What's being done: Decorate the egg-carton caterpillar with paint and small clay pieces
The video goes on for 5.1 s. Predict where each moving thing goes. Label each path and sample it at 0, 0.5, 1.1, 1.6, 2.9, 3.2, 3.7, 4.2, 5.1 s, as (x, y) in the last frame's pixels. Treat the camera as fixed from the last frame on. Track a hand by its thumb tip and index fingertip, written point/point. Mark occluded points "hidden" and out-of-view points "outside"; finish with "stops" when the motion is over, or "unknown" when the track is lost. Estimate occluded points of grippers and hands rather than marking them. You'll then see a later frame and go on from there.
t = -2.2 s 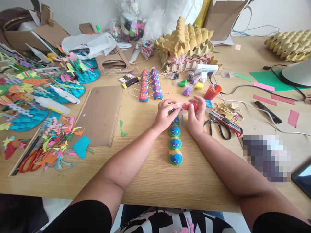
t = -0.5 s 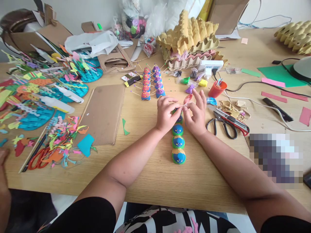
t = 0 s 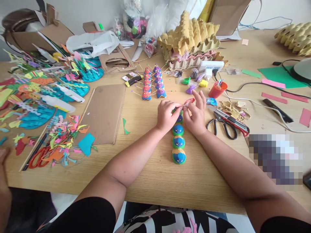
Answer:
small clear bag of red clay: (188, 103) (188, 104) (187, 106) (184, 106) (185, 102) (184, 100) (183, 99) (186, 102) (187, 102)

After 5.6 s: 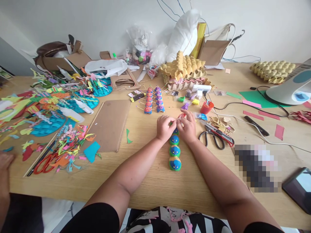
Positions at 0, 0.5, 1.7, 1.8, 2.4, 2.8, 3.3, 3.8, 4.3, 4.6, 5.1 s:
left hand: (176, 120)/(175, 123) (173, 118)/(173, 119) (177, 119)/(174, 118) (176, 118)/(171, 119) (178, 118)/(176, 116) (176, 118)/(175, 118) (174, 117)/(174, 117) (175, 117)/(175, 115) (177, 119)/(177, 119) (175, 118)/(176, 118) (174, 117)/(174, 118)
right hand: (178, 120)/(177, 123) (177, 122)/(175, 123) (181, 116)/(183, 117) (181, 117)/(183, 118) (179, 117)/(181, 116) (178, 118)/(181, 112) (175, 119)/(176, 116) (176, 120)/(177, 116) (176, 121)/(177, 121) (177, 120)/(178, 124) (177, 119)/(177, 119)

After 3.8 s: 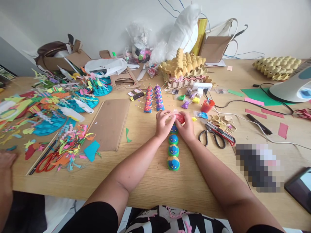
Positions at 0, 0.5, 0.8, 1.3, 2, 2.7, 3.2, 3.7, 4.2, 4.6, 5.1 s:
right hand: (175, 119)/(177, 114) (176, 119)/(177, 119) (176, 118)/(178, 122) (176, 117)/(176, 118) (178, 117)/(179, 116) (177, 117)/(178, 116) (178, 119)/(181, 117) (176, 119)/(177, 111) (177, 118)/(177, 117) (178, 120)/(178, 113) (180, 122)/(179, 114)

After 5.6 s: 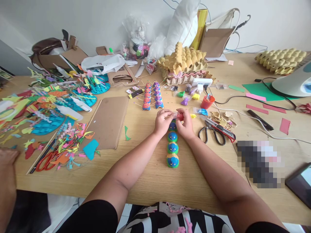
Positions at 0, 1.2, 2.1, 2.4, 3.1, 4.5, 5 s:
small clear bag of red clay: (179, 116) (179, 115) (180, 115) (179, 115) (186, 111) (178, 115) (179, 115)
left hand: (175, 113)/(174, 115) (177, 115)/(177, 114) (176, 113)/(176, 113) (175, 113)/(176, 113) (158, 106)/(159, 109) (174, 114)/(170, 108) (174, 114)/(171, 108)
right hand: (177, 119)/(176, 111) (179, 116)/(179, 111) (178, 116)/(178, 110) (177, 117)/(177, 111) (183, 111)/(186, 107) (176, 116)/(176, 109) (176, 115)/(178, 107)

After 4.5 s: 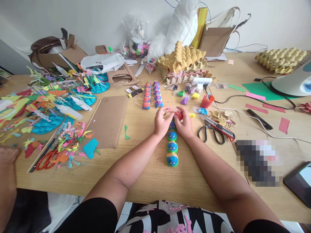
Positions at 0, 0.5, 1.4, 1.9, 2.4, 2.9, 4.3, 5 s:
small clear bag of red clay: (178, 115) (178, 114) (186, 113) hidden hidden hidden hidden hidden
small red clay piece: hidden hidden (169, 110) (172, 112) (172, 112) (175, 112) hidden hidden
left hand: (173, 113)/(169, 108) (174, 113)/(170, 107) (166, 109)/(171, 108) (159, 107)/(173, 112) (164, 107)/(173, 114) (175, 112)/(175, 112) (171, 111)/(171, 113) (172, 110)/(171, 112)
right hand: (175, 116)/(175, 108) (175, 115)/(178, 106) (186, 110)/(184, 112) (171, 116)/(175, 110) (176, 114)/(175, 114) (176, 113)/(175, 117) (176, 113)/(176, 122) (177, 112)/(179, 123)

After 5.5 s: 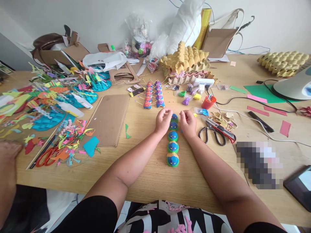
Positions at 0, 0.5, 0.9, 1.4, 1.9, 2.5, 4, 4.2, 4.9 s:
green and blue egg-carton caterpillar: (173, 140) (173, 140) (173, 141) (173, 139) (173, 139) (173, 132) (173, 125) stops
left hand: (172, 110)/(172, 111) (170, 110)/(168, 106) (168, 109)/(166, 105) (167, 109)/(166, 105) (166, 109)/(166, 106) (162, 107)/(164, 105) (179, 114)/(178, 112) (179, 114)/(178, 114) (174, 110)/(175, 114)
right hand: (181, 111)/(180, 116) (178, 113)/(179, 119) (178, 114)/(179, 119) (179, 113)/(179, 118) (179, 113)/(178, 117) (180, 113)/(179, 114) (181, 111)/(179, 120) (181, 111)/(179, 120) (176, 113)/(174, 113)

